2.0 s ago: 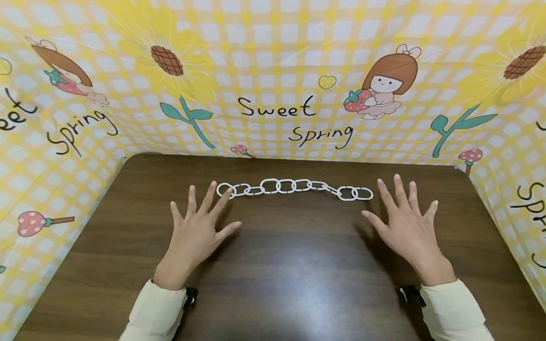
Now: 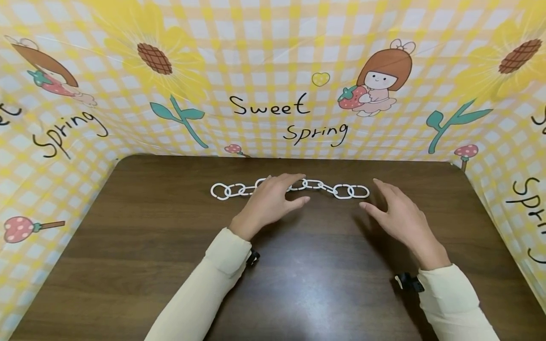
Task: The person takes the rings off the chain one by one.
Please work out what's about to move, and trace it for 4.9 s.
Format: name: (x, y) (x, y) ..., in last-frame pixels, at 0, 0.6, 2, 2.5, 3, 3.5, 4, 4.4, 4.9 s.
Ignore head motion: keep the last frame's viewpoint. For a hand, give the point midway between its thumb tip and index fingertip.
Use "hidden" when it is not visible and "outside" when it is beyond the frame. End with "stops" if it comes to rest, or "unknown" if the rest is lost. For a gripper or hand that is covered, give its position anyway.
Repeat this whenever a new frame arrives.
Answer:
left hand: (298, 187) (316, 178) (329, 182) stops

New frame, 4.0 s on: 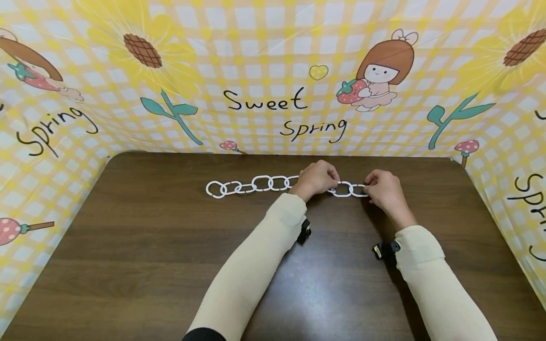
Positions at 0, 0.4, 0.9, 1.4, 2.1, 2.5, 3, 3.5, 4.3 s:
left hand: (327, 183) (328, 183) (328, 180) (331, 178) (333, 178) stops
right hand: (355, 187) (356, 187) (356, 185) (357, 182) (355, 179) (352, 177) (350, 175) stops

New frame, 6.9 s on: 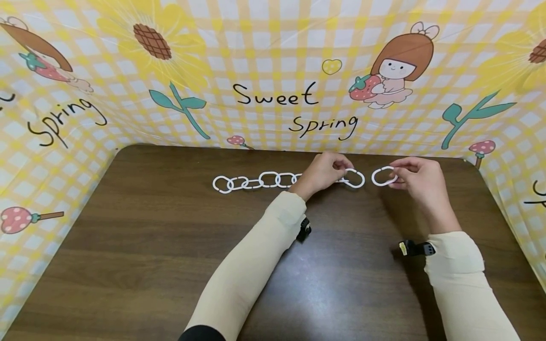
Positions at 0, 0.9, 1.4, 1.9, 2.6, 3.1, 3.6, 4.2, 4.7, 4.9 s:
white plastic C-ring: (384, 176) (400, 173) stops
right hand: (381, 166) (396, 168) (398, 167) (398, 167) (396, 169) (398, 169) (397, 167) (383, 166) (367, 168) (359, 170)

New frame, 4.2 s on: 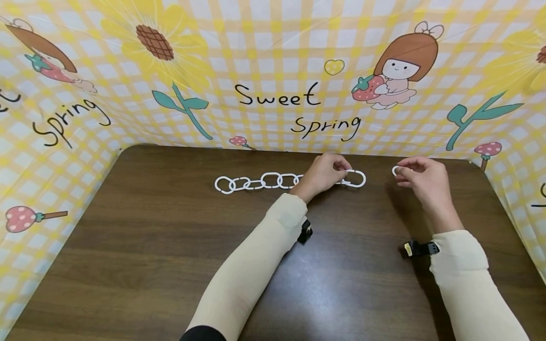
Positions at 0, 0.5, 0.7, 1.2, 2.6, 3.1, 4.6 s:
left hand: (338, 172) (336, 171) (336, 170) (336, 170) (329, 169) (326, 176) (323, 181)
right hand: (386, 167) (369, 169) (362, 171) (350, 172) stops

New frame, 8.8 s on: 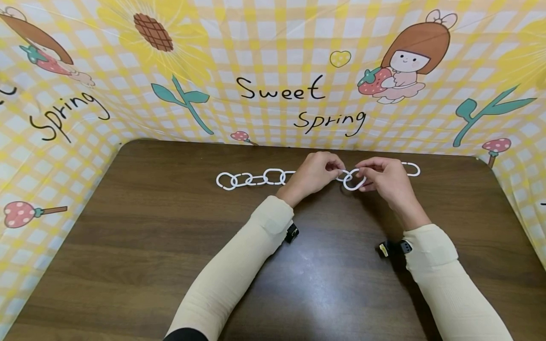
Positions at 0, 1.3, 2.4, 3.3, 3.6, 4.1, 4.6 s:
white plastic C-ring: (354, 179) (358, 180) (375, 178) (409, 180) (417, 181) (427, 183) (429, 181)
right hand: (348, 169) (353, 169) (372, 172) (406, 174) (415, 175) (424, 177) (426, 178)

